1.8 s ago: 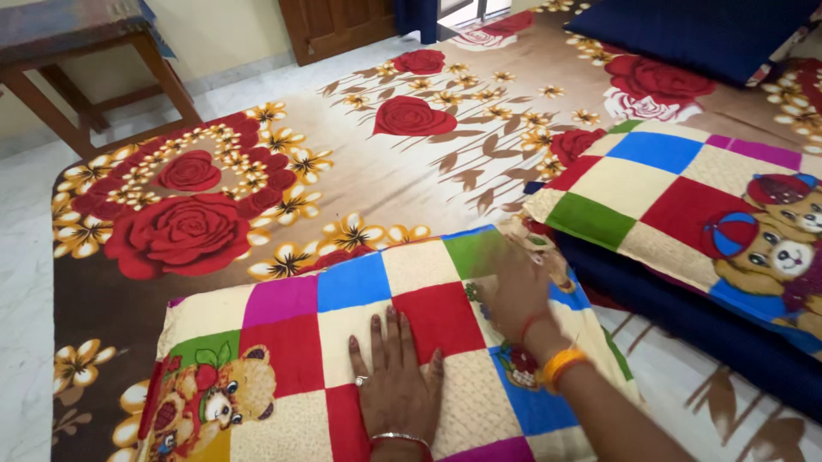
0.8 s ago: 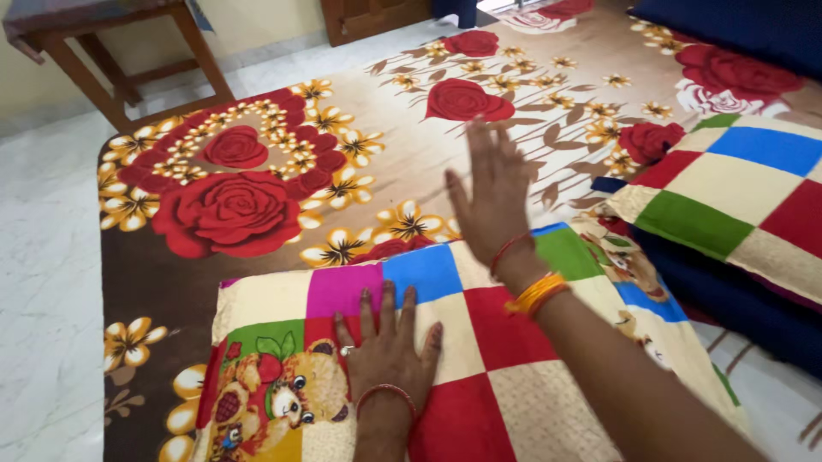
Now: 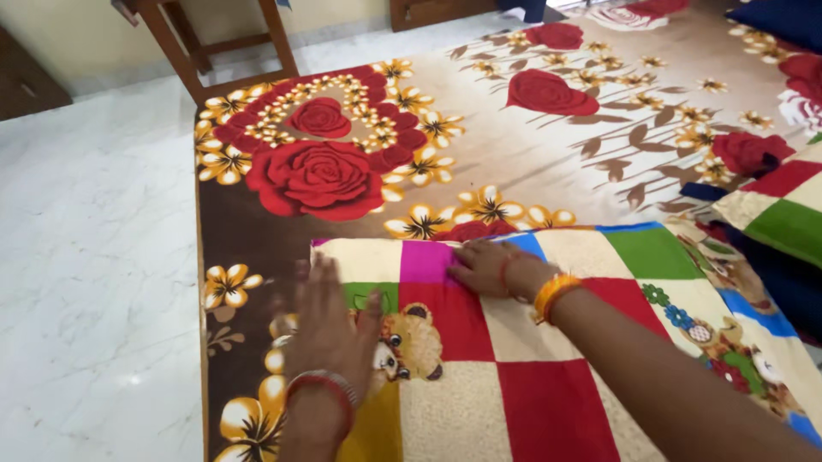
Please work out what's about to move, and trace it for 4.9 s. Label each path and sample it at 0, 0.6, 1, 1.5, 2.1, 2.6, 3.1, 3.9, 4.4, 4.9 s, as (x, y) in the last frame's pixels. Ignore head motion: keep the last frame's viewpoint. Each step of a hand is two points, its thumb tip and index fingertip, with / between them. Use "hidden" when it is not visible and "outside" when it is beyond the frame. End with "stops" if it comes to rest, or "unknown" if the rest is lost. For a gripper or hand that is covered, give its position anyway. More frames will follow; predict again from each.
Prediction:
colourful checkered cartoon pillow: (546, 359) (546, 359) (546, 359) (546, 359) (546, 359) (546, 359) (546, 359) (510, 359) (554, 252) (537, 385)
left hand: (381, 308)/(333, 267) (343, 346)/(294, 315) (311, 338)/(267, 306) (322, 356)/(273, 317) (403, 399)/(351, 354) (451, 400)/(409, 344) (526, 405)/(496, 352) (340, 330)/(325, 331) (253, 316)/(258, 280) (474, 339)/(448, 293)
right hand: (449, 277)/(448, 255) (384, 290)/(364, 258) (329, 306)/(331, 273) (359, 430)/(356, 364) (436, 430)/(448, 363) (500, 397)/(523, 333) (611, 405)/(617, 344) (693, 312)/(682, 300) outside (554, 352)/(549, 311)

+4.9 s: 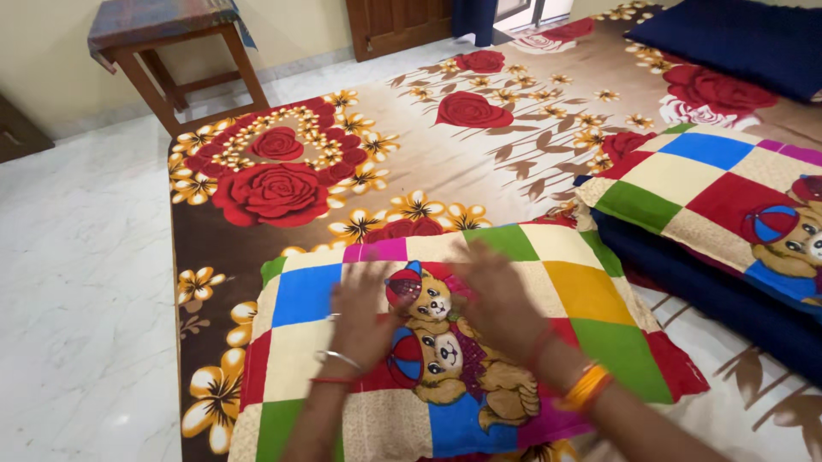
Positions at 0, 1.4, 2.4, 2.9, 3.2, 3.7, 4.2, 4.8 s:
colourful checkered cartoon pillow: (450, 340) (450, 340) (450, 340) (450, 340) (448, 375) (455, 360) (447, 361) (447, 361)
colourful checkered cartoon pillow: (745, 199) outside (436, 298) (444, 291) (432, 276) (434, 255) (413, 257) (413, 257)
navy blue pillow: (726, 295) (726, 295) (726, 295) (726, 295) (726, 295) (726, 295) outside outside
left hand: (403, 304)/(382, 270) (622, 232)/(620, 254) (327, 348)/(330, 345) (326, 384)/(318, 411) (375, 359)/(381, 357) (378, 344)/(386, 345) (617, 292)/(632, 309) (658, 251)/(651, 265)
right hand: (459, 305)/(453, 272) (820, 262)/(821, 249) (496, 350)/(476, 386) (603, 328)/(612, 338) (575, 326)/(566, 325) (579, 317)/(576, 328) (748, 298)/(724, 316) outside

